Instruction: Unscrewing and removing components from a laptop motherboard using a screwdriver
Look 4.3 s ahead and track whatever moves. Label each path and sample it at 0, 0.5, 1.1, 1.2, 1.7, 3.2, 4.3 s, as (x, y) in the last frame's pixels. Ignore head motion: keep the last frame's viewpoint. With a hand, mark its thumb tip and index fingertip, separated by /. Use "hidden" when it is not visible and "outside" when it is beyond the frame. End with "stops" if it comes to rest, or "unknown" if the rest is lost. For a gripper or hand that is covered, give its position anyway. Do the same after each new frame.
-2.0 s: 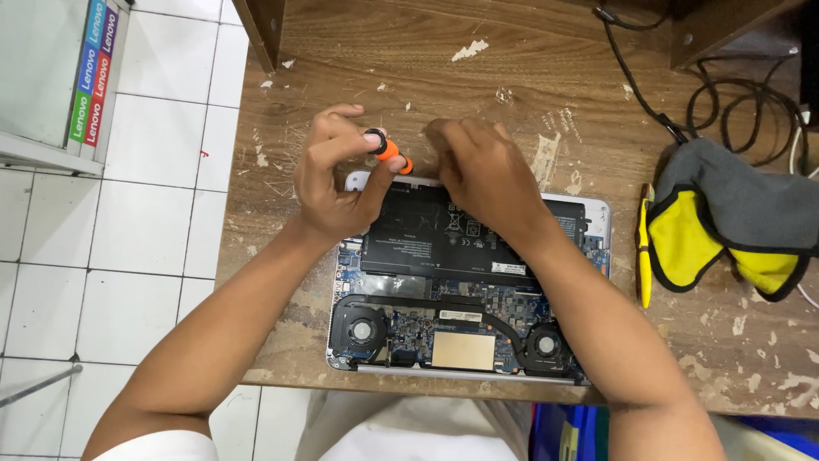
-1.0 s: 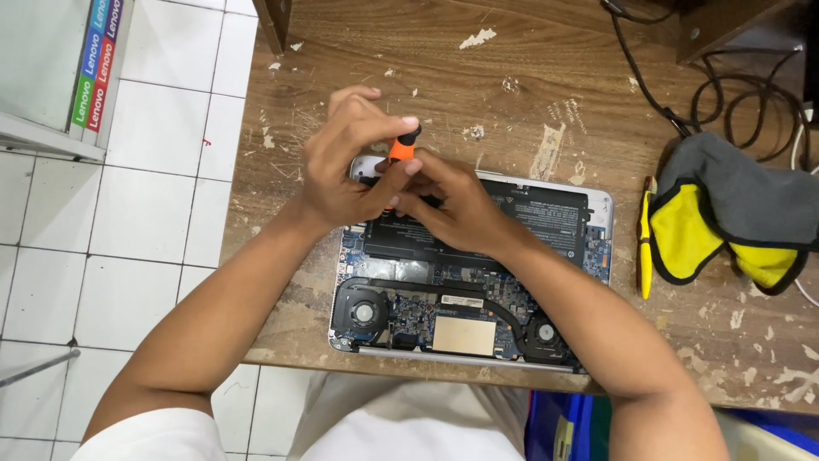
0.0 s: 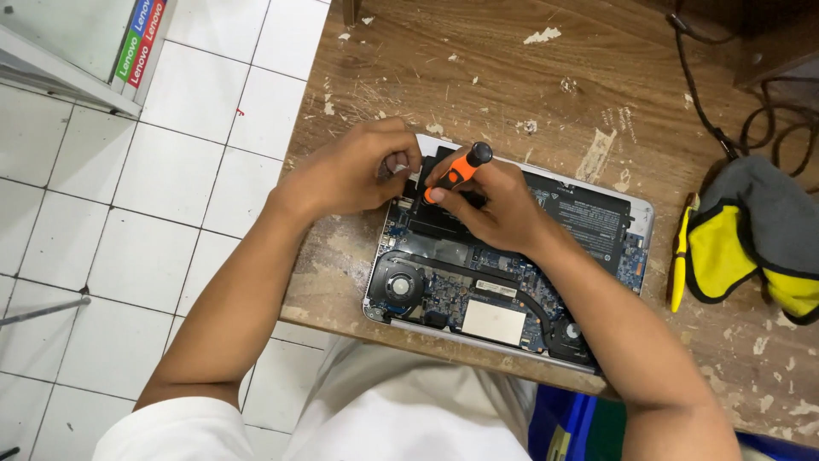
orange and black screwdriver: (453, 175) (436, 183) (429, 190) (428, 193) (423, 203) (425, 186) (426, 179)
left hand: (394, 184)/(413, 173) (410, 163)/(438, 145) (440, 201)/(441, 196) (443, 207)/(440, 204) (458, 210)/(436, 206) (448, 192)/(437, 174) (431, 190)/(434, 176)
right hand: (434, 189)/(429, 178) (420, 199)/(419, 187) (408, 203)/(426, 198) (411, 201)/(435, 204) (417, 206)/(432, 220) (406, 194)/(411, 180) (412, 192)/(410, 182)

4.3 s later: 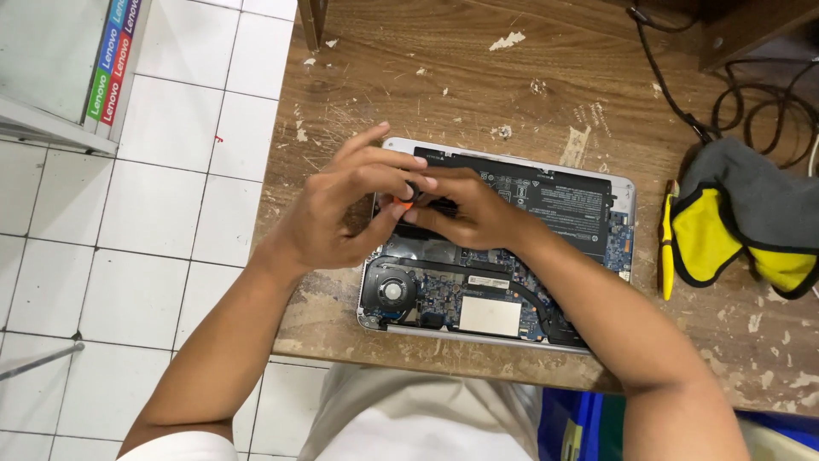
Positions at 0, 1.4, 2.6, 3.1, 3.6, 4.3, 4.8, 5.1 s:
left hand: (411, 214)/(413, 200) (420, 214)/(422, 192) (422, 210)/(414, 192) (416, 207)/(406, 194) (420, 209)/(407, 193) (405, 201)/(406, 189) (408, 202)/(408, 188) (422, 225)/(397, 187)
right hand: (393, 215)/(391, 206) (399, 214)/(389, 211) (391, 222)/(394, 209) (394, 219)/(384, 191) (392, 221)/(385, 191) (398, 215)/(393, 213) (397, 218)/(379, 207) (394, 217)/(390, 207)

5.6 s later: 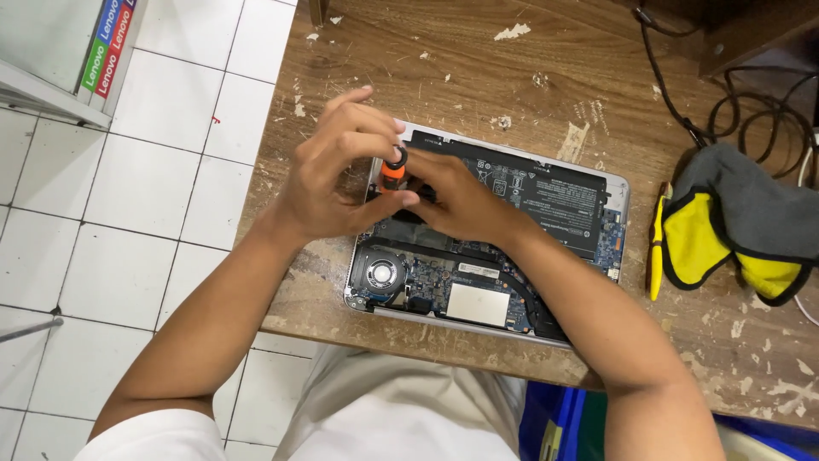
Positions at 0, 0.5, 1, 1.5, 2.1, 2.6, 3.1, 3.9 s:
orange and black screwdriver: (393, 174) (393, 173) (396, 172) (396, 164) (372, 147) (376, 149) (393, 155) (490, 176)
left hand: (412, 191)/(397, 161) (407, 189)/(400, 160) (404, 180)/(405, 163) (406, 172)/(402, 154) (386, 155)/(354, 133) (391, 161)/(350, 139) (402, 172)/(359, 144) (461, 229)/(450, 170)
right hand: (390, 194)/(385, 188) (394, 193)/(378, 181) (395, 195)/(376, 182) (385, 207)/(380, 177) (398, 184)/(388, 166) (443, 142)/(442, 138) (499, 105)/(493, 106) (489, 211)/(500, 195)

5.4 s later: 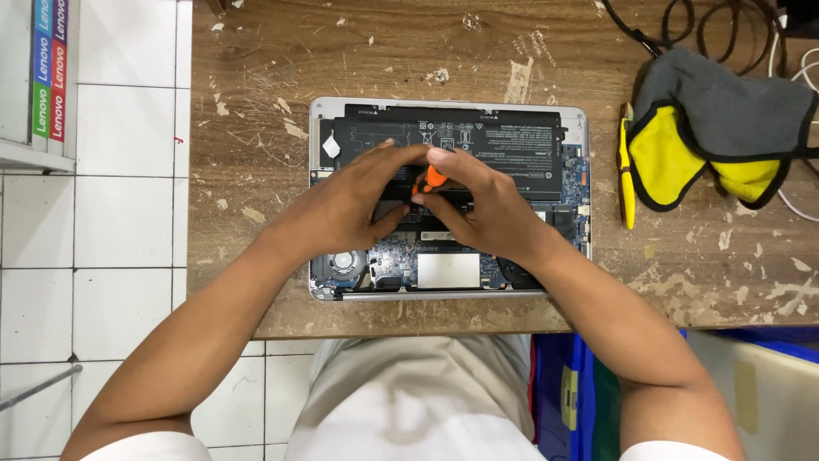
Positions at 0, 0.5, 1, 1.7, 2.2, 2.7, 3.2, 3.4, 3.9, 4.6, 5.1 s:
orange and black screwdriver: (433, 178) (424, 194) (433, 177) (424, 195) (430, 193) (428, 197) (425, 197) (429, 195) (431, 201) (431, 195) (436, 190)
left hand: (395, 210)/(427, 152) (416, 200)/(432, 158) (451, 184)/(454, 151) (453, 207)/(442, 187) (443, 206)/(444, 190) (453, 212)/(445, 192) (454, 218)/(443, 195) (438, 205)/(444, 193) (449, 211)/(445, 200) (447, 207)/(451, 189) (448, 200)/(450, 185)
right hand: (425, 196)/(433, 150) (417, 207)/(412, 176) (415, 205)/(430, 156) (421, 207)/(425, 162) (420, 209)/(422, 190) (418, 210)/(424, 191) (417, 208)/(420, 184) (425, 209)/(417, 197) (420, 215)/(418, 202) (425, 206)/(414, 200) (419, 212)/(413, 198)

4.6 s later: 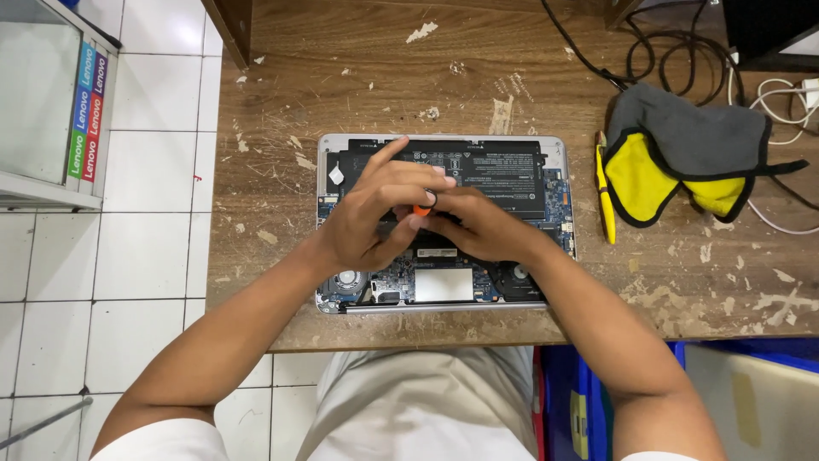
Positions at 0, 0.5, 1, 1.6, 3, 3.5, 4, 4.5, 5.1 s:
orange and black screwdriver: (421, 210) (426, 206) (419, 200) (417, 199) (415, 194) (420, 195) (422, 199) (416, 198) (391, 180)
left hand: (433, 218)/(436, 202) (436, 213)/(436, 200) (433, 207)/(431, 187) (437, 218)/(428, 189) (423, 204)/(425, 184) (419, 204)/(429, 184) (432, 211)/(432, 192) (427, 205)/(422, 184) (407, 188)/(376, 172)
right hand: (418, 222)/(408, 217) (413, 227)/(407, 215) (413, 224)/(415, 210) (419, 216)/(415, 206) (419, 215)/(411, 214) (413, 227)/(402, 212) (407, 225)/(403, 208) (413, 226)/(403, 202) (431, 197)/(417, 166)

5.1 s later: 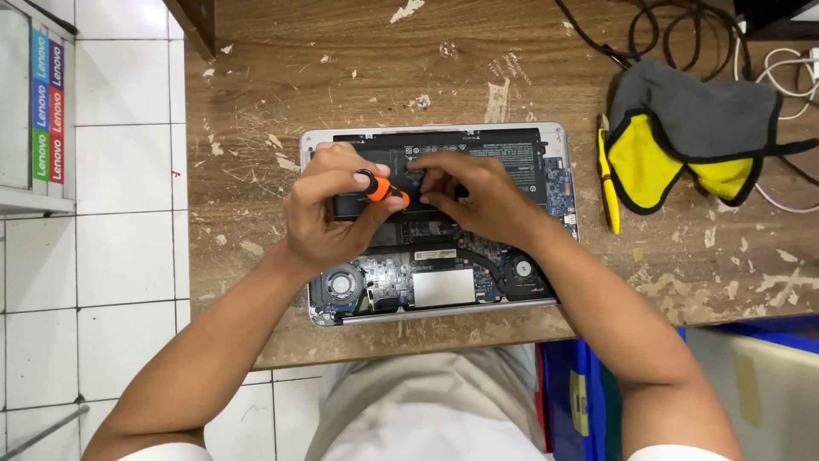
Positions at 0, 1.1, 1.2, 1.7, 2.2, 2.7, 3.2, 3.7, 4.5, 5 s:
orange and black screwdriver: (384, 191) (449, 203) (453, 203) (465, 203) (474, 205) (473, 212) (469, 209) (472, 210) stops
left hand: (402, 198)/(367, 184) (460, 212)/(452, 192) (463, 211)/(460, 189) (470, 212)/(481, 190) (483, 211)/(499, 193) (504, 216)/(492, 206) (489, 223)/(479, 209) (493, 221)/(493, 200) (493, 242)/(499, 210) (484, 239)/(501, 208)
right hand: (426, 198)/(410, 166) (456, 217)/(443, 203) (455, 219)/(442, 206) (461, 221)/(452, 208) (453, 219)/(458, 200) (454, 216)/(467, 213) (457, 221)/(457, 211) (464, 220)/(466, 210) (469, 230)/(456, 209) (469, 228)/(461, 201)

